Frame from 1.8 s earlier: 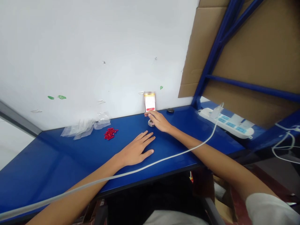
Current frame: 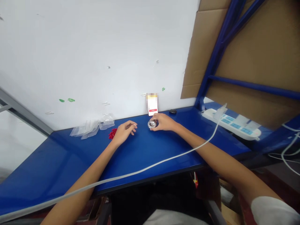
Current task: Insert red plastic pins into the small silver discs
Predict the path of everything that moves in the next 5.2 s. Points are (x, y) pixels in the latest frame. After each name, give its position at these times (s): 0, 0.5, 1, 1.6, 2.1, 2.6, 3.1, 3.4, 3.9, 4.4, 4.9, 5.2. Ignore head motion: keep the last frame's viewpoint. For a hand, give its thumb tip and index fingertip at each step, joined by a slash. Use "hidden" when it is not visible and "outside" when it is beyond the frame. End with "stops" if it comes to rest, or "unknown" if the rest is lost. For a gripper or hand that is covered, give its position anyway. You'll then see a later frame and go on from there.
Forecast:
stack of silver discs: (152, 124) (147, 126) (147, 126) (144, 124) (143, 123) (143, 126) (142, 127) (142, 126) (145, 124) (145, 127) stops
left hand: (137, 124)/(138, 126) (148, 126)/(149, 129) (146, 125)/(147, 129) (146, 126)/(146, 126) (144, 126)/(146, 122) (147, 125)/(147, 126) (144, 127)/(143, 131) (144, 127)/(141, 131) (145, 125)/(149, 125) (148, 131)/(149, 127) stops
right hand: (151, 130)/(150, 124) (148, 133)/(145, 122) (144, 132)/(142, 123) (146, 125)/(146, 124) (148, 125)/(145, 123) (146, 126)/(146, 125) (145, 132)/(140, 122) (144, 132)/(140, 123) (144, 131)/(141, 121) (145, 134)/(139, 123) (147, 133)/(140, 123) (146, 131)/(139, 121)

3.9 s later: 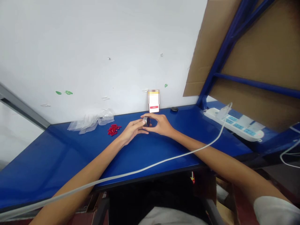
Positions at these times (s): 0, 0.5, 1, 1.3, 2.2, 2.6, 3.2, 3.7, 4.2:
left hand: (146, 122)/(150, 123) (149, 128)/(150, 124) stops

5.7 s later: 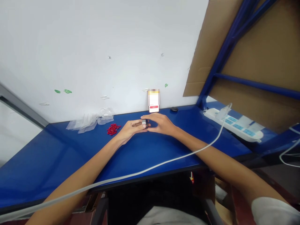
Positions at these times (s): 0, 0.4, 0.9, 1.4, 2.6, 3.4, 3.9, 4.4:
stack of silver discs: (145, 123) (144, 122) (142, 128) (141, 125) (140, 128) (145, 128) (146, 127) (143, 124)
left hand: (146, 126)/(149, 122) (148, 127)/(148, 123) (146, 131)/(144, 127) (147, 130)/(145, 123) (142, 134)/(139, 129) (146, 135)/(143, 131) (147, 134)/(145, 130) (147, 128)/(144, 125)
right hand: (146, 128)/(141, 119) (145, 131)/(140, 115) (142, 125)/(144, 129) (143, 124)/(144, 127) (142, 124)/(143, 127) (144, 134)/(145, 130) (145, 133)/(147, 131) (147, 127)/(141, 119)

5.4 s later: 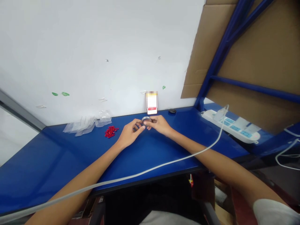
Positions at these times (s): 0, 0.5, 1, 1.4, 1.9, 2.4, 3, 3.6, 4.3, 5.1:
stack of silver discs: (146, 121) (145, 127) (144, 129) (143, 127) (147, 127) (151, 116) (145, 123) (147, 126) (143, 125) (155, 120)
left hand: (145, 127)/(144, 126) (144, 126)/(142, 128) (142, 128)/(140, 131) (141, 129)/(139, 130) (141, 125)/(140, 129) (140, 125)/(139, 129) (145, 124)/(147, 122) (144, 124)/(148, 124) (144, 127)/(146, 124) (142, 124)/(141, 120)
right hand: (143, 123)/(144, 125) (140, 129)/(141, 129) (142, 137)/(139, 125) (144, 133)/(141, 125) (143, 132)/(143, 125) (149, 120)/(149, 116) (143, 126)/(141, 122) (143, 132)/(140, 124) (142, 132)/(137, 120) (152, 126)/(152, 122)

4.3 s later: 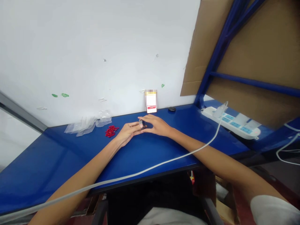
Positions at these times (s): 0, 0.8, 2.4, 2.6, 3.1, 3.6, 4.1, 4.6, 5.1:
stack of silver discs: (142, 124) (155, 119) (153, 120) (154, 120) (153, 119) hidden hidden hidden hidden
small silver disc: hidden hidden hidden hidden (152, 111) (142, 120) (141, 121) (139, 127) (141, 127)
left hand: (143, 125)/(146, 123) (142, 122)/(141, 119) (116, 128)/(117, 129) (118, 129)/(118, 129) (120, 123)/(120, 123) (138, 123)/(139, 121) (135, 118)/(136, 116) (141, 127)/(141, 127) (141, 129)/(142, 128)
right hand: (142, 131)/(136, 119) (152, 124)/(152, 120) (153, 121)/(152, 121) (153, 121)/(153, 122) (154, 110)/(153, 111) (143, 120)/(144, 120) (141, 122)/(143, 122) (141, 125)/(142, 124) (142, 125)/(143, 124)

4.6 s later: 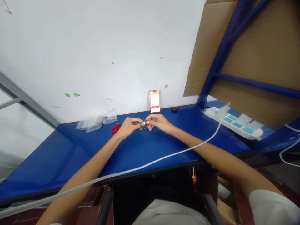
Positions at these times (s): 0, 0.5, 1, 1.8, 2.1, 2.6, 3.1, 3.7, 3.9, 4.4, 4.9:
small silver disc: (143, 124) (145, 124) (146, 126) (146, 127) (145, 126) (148, 119) (147, 120) (148, 124) (143, 122) (137, 120) (137, 120)
red plastic pin: hidden hidden hidden hidden hidden (147, 120) (145, 122) (146, 124) (143, 123) (136, 118) (136, 118)
left hand: (145, 125)/(145, 125) (146, 126)/(146, 126) (147, 128)/(146, 125) (147, 127)/(144, 122) (147, 127)/(145, 124) (146, 123)/(147, 121) (146, 124)/(145, 119) (146, 126)/(148, 125) (142, 122)/(142, 123) (130, 112)/(130, 112) (117, 126)/(116, 127)
right hand: (146, 122)/(146, 122) (147, 123)/(147, 122) (147, 124)/(147, 123) (147, 125)/(149, 124) (146, 125)/(149, 123) (146, 118)/(150, 119) (145, 120)/(150, 120) (145, 122)/(149, 120) (148, 119)/(150, 119) (152, 118)/(150, 118) outside

